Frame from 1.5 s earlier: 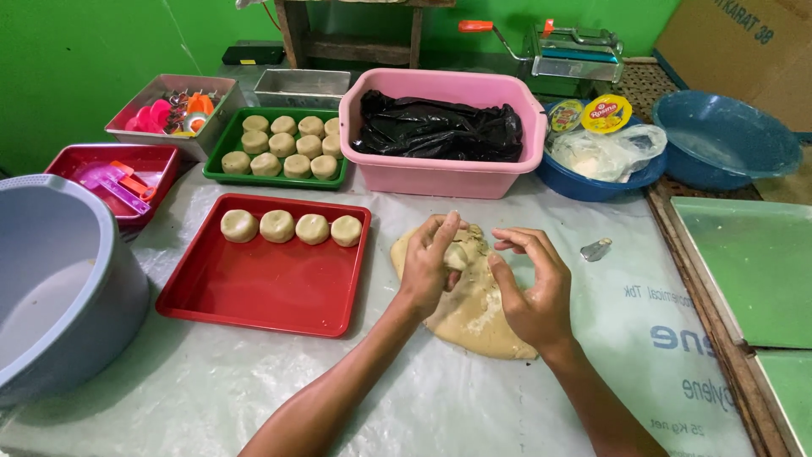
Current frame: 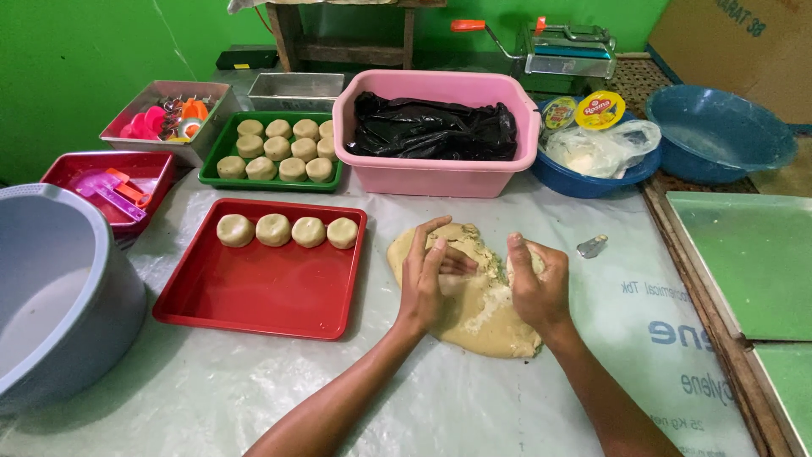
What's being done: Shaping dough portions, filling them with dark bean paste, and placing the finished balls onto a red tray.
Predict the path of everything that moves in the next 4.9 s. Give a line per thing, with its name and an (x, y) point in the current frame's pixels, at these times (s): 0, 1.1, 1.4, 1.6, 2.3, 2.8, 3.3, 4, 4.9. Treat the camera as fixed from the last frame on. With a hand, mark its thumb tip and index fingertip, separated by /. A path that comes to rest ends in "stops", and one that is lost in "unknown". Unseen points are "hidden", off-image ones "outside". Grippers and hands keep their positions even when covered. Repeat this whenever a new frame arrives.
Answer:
small beige dough ball: (528, 264) (447, 258) (465, 270) (460, 265) (552, 263) (539, 270) (491, 270) (435, 258) (473, 280)
left hand: (437, 240)/(449, 218) (468, 249)/(456, 220) (474, 240)/(483, 248) (456, 234)/(476, 226) (432, 227)/(466, 224) (450, 237)/(473, 228) (440, 235)/(446, 219) (461, 238)/(451, 214) (433, 226)/(456, 209)
right hand: (519, 235)/(510, 282) (472, 270)/(481, 232) (484, 263)/(484, 241) (480, 269)/(484, 241) (531, 237)/(521, 248) (519, 238)/(522, 282) (501, 268)/(484, 251) (461, 273)/(469, 264) (450, 294)/(456, 246)

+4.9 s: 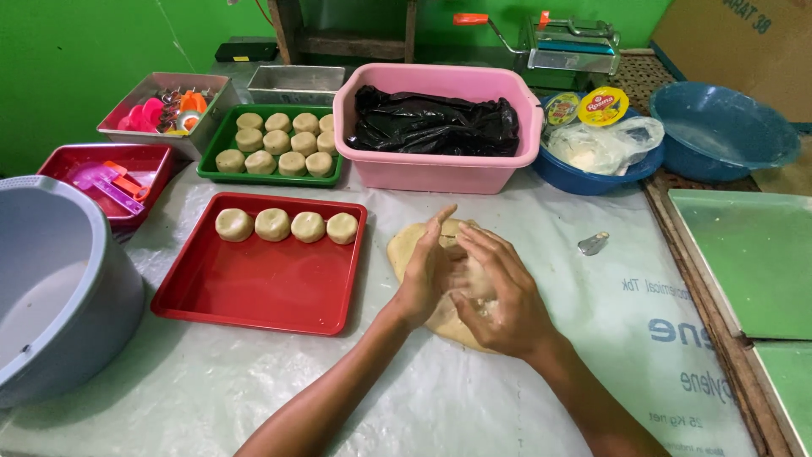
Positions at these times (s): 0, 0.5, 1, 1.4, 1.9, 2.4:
small beige dough ball: (473, 275) (533, 276) (531, 266) (458, 278) (447, 267) (440, 264)
left hand: (433, 221)/(456, 203) (452, 233)/(461, 213) (449, 232)/(457, 212) (464, 239)/(450, 207) (469, 244)/(459, 210) (433, 217)/(460, 244)
right hand: (450, 289)/(456, 241) (496, 246)/(501, 263) (511, 240)/(508, 276) (455, 296)/(460, 239) (470, 274)/(490, 229) (478, 277)/(481, 248)

